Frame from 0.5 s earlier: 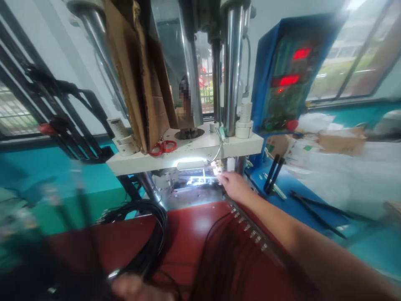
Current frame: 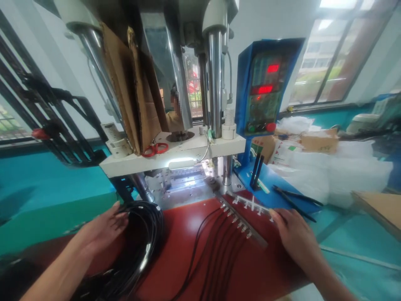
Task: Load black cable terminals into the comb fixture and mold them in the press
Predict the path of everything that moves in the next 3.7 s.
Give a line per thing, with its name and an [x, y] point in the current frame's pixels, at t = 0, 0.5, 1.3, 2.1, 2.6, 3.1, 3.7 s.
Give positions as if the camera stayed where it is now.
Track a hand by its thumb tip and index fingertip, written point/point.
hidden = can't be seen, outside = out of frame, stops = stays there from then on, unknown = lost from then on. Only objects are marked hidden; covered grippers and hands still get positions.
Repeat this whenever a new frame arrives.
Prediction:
metal comb fixture: [242, 221] [242, 221] [242, 221] [242, 221] [239, 219] [239, 218] [239, 209]
white plastic molding runner: [253, 205] [245, 205] [242, 194] hidden hidden hidden hidden
left hand: [120, 207]/[121, 208] [131, 219]/[129, 214] [230, 193]/[237, 192] [210, 194]/[212, 197] [218, 208]/[221, 210] [220, 207]/[223, 210] [196, 242]/[196, 234]
right hand: [272, 212]/[271, 212] [257, 212]/[257, 206] [249, 191]/[250, 197] [351, 286]/[359, 291] [257, 242]/[250, 226] [259, 241]/[249, 227] [258, 226]/[252, 216]

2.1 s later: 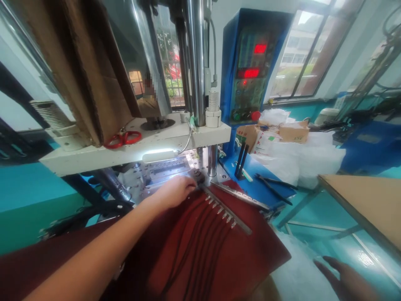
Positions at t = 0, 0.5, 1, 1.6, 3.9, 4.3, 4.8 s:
metal comb fixture: [226, 210] [225, 210] [225, 209] [224, 200] [176, 168] [173, 168] [172, 168]
small bunch of black cables: [199, 247] [204, 249] [203, 251] [202, 248] [179, 210] stops
left hand: [194, 188]/[197, 190] [203, 202]/[206, 203] [205, 200]/[209, 203] [178, 242]/[179, 232] [182, 195]/[179, 197] [186, 201]/[181, 198] [175, 194]/[169, 191]
right hand: [317, 256]/[323, 260] [242, 232]/[235, 217] [243, 230]/[234, 218] [243, 216]/[237, 206] [186, 158]/[188, 158] [185, 163]/[185, 166] [182, 164]/[183, 165]

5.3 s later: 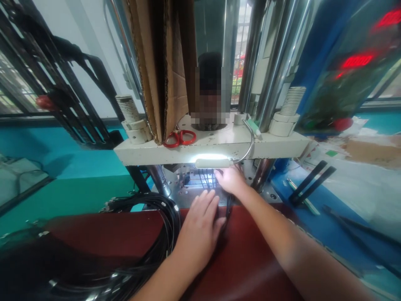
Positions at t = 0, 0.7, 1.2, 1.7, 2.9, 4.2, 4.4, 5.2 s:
small bunch of black cables: [222, 217] [225, 217] [225, 214] [225, 213] [213, 218] stops
left hand: [220, 219]/[221, 200] [222, 227]/[221, 207] [222, 226]/[220, 207] [217, 223]/[219, 205] [189, 187]/[199, 178] [203, 174]/[207, 169] [205, 173]/[207, 169] [208, 172]/[212, 170]
right hand: [217, 171]/[218, 169] [213, 175]/[214, 173] [206, 174]/[209, 173] [205, 171]/[205, 173] [207, 172]/[211, 172] [227, 175]/[218, 169] [226, 174]/[218, 168] [221, 175]/[216, 169]

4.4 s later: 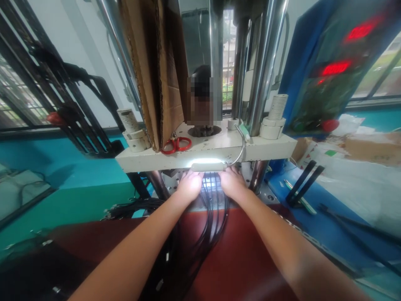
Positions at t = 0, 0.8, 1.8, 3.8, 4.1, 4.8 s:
left hand: [203, 178]/[206, 173] [206, 176]/[210, 174] [212, 180]/[211, 174] unknown
right hand: [224, 177]/[216, 172] [219, 178]/[214, 173] [214, 174]/[212, 172] unknown

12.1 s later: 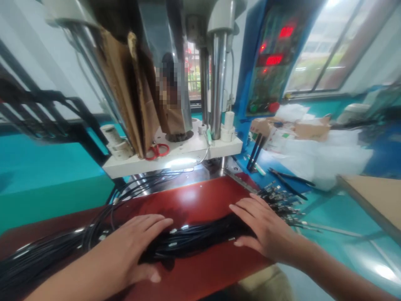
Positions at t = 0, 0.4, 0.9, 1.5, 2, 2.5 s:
metal comb fixture: [243, 184] [240, 179] [207, 193] [203, 199] stops
small bunch of black cables: [141, 184] [141, 184] [141, 184] [141, 184] [177, 185] [172, 185]
left hand: [155, 273]/[170, 227] [180, 270]/[187, 227] [194, 284]/[196, 229] [153, 219]/[152, 198] [183, 181]/[174, 184] [200, 170]/[184, 170]
right hand: [239, 245]/[231, 210] [241, 191]/[243, 184] [215, 194]/[210, 194] [210, 191]/[201, 185] [197, 183]/[190, 178] [190, 153]/[192, 152]

